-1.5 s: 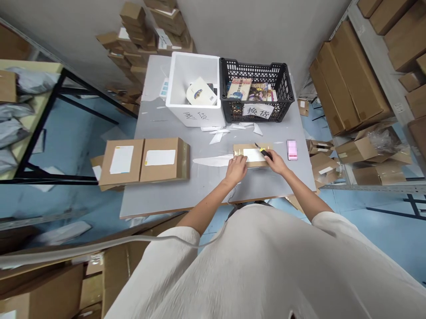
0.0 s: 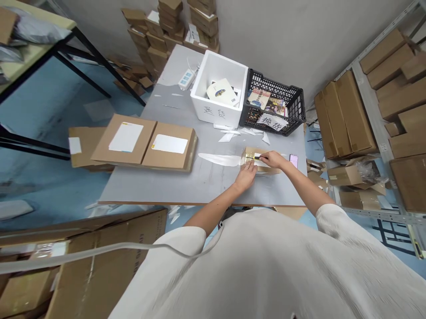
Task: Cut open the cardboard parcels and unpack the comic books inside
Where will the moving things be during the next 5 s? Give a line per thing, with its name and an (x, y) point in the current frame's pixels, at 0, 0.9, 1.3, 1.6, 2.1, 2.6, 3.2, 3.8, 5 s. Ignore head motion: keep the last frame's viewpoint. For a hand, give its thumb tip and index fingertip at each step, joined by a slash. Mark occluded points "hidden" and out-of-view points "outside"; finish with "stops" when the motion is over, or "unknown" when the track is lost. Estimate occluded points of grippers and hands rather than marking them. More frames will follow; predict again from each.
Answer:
black and yellow utility knife: (258, 158) (258, 158) (259, 159) (264, 159) (272, 161) (281, 162) (286, 163) (287, 165) (282, 165)
left hand: (252, 176)/(257, 166) (252, 179)/(256, 166) (251, 178)/(255, 166) (251, 178)/(256, 166) (252, 175)/(255, 164) (254, 172)/(255, 162) (253, 169)/(254, 161) (263, 172)/(264, 163) (261, 172)/(262, 164)
right hand: (259, 158)/(260, 163) (260, 159)/(260, 162) (262, 159)/(261, 161) (266, 160)/(265, 162) (273, 161)/(272, 165) (281, 163)/(280, 166) (290, 164)/(288, 167) (291, 166)/(289, 168) (285, 166)/(283, 168)

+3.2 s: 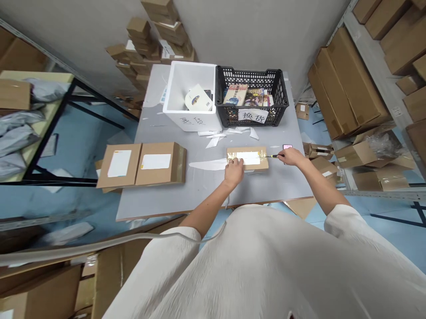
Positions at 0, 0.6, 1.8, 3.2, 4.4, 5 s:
left hand: (241, 169)/(242, 160) (254, 169)/(254, 159) (252, 169)/(253, 160) (253, 169)/(254, 161) (252, 158)/(255, 146) (254, 156)/(255, 146)
right hand: (279, 156)/(280, 159) (281, 158)/(280, 161) (276, 158)/(276, 161) (276, 163)/(276, 167) (276, 165)/(274, 160) (275, 166)/(273, 161)

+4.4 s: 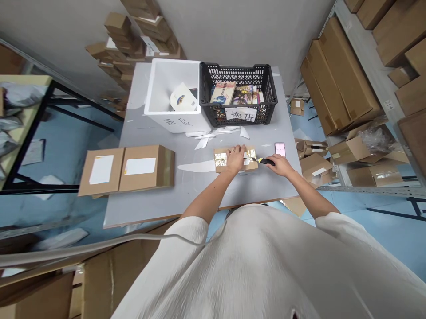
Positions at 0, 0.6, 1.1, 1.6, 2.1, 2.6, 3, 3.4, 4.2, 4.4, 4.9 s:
black and yellow utility knife: (264, 161) (264, 162) (262, 160) (270, 155) (263, 153) (239, 151) (254, 151) (255, 157) (256, 144) (259, 148) (260, 159)
left hand: (242, 159)/(245, 146) (243, 157)/(244, 147) (243, 157)/(244, 147) (243, 158)/(244, 148) (242, 165)/(242, 154) (229, 173)/(228, 168) (233, 168)/(234, 165) (237, 162)/(239, 153) (248, 174)/(247, 156) (239, 173)/(247, 156) (239, 174)/(243, 157)
right hand: (267, 165)/(265, 160) (266, 166)/(265, 161) (264, 164)/(263, 159) (272, 159)/(271, 154) (262, 156)/(263, 152) (241, 154)/(240, 150) (254, 155)/(255, 152) (254, 160)/(256, 159) (254, 147)/(255, 146) (258, 150)/(259, 150) (258, 160)/(259, 160)

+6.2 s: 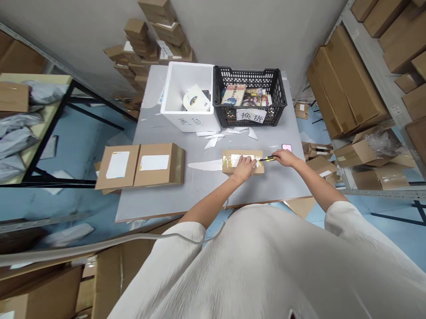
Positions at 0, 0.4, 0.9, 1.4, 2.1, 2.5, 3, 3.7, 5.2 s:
black and yellow utility knife: (270, 159) (270, 160) (273, 166) (275, 162) (271, 166) (271, 165) (278, 160) (275, 164) (275, 175)
left hand: (250, 173)/(255, 162) (250, 173)/(255, 163) (250, 173)/(255, 162) (250, 161)/(253, 153) (250, 160)/(254, 150) (251, 160)/(253, 151) (251, 161)/(252, 151) (236, 174)/(234, 162) (234, 168)/(229, 155)
right hand: (272, 158)/(270, 158) (272, 159)/(270, 159) (275, 166)/(275, 167) (277, 162)/(277, 164) (274, 169)/(271, 164) (272, 168)/(270, 163) (277, 163)/(278, 160) (273, 167)/(275, 166) (262, 162)/(262, 152)

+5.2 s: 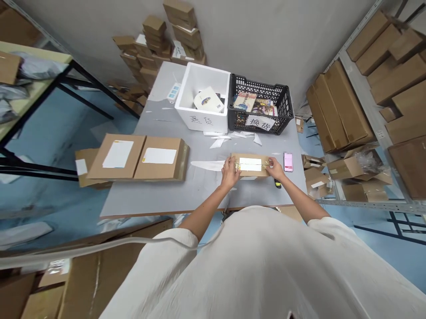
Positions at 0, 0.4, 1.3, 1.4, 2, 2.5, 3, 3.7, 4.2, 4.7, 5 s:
left hand: (239, 170)/(236, 157) (240, 169)/(232, 153) (238, 168)/(239, 164) (238, 172)/(239, 168) (239, 185)/(247, 169) (237, 184)/(236, 156) (236, 180)/(238, 152) (238, 180)/(237, 152) (240, 180)/(238, 152) (238, 180)/(235, 151) (239, 179)/(235, 151)
right hand: (266, 167)/(266, 158) (266, 165)/(267, 156) (262, 155)/(261, 152) (261, 156)/(260, 153) (255, 165)/(259, 152) (257, 166)/(259, 152) (273, 164)/(274, 149) (257, 159)/(254, 157) (250, 162)/(249, 161) (252, 163)/(251, 163) (250, 163)/(245, 160)

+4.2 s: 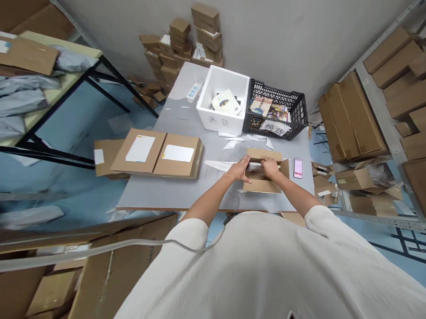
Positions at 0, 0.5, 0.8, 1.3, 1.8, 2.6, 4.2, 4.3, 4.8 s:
small cardboard parcel: (262, 171) (262, 172) (262, 171) (262, 170) (257, 165) (258, 165) (240, 144) (239, 146) (233, 139)
plastic-wrapped comic book: (258, 167) (258, 167) (258, 167) (294, 144) (291, 169) (284, 177) stops
left hand: (251, 183)/(251, 155) (250, 183)/(249, 153) (251, 182)/(249, 154) (251, 181)/(246, 169) (251, 180)/(241, 172) (245, 170)/(237, 157) (233, 163)/(231, 148) (230, 163)/(229, 150) (237, 163)/(239, 148)
right hand: (263, 165)/(262, 165) (266, 167)/(264, 167) (264, 167)/(259, 163) (303, 144)/(301, 142) (297, 166)/(295, 166) (283, 172)/(277, 162) (252, 152)/(251, 156) (250, 152)/(249, 155) (253, 153)/(253, 152)

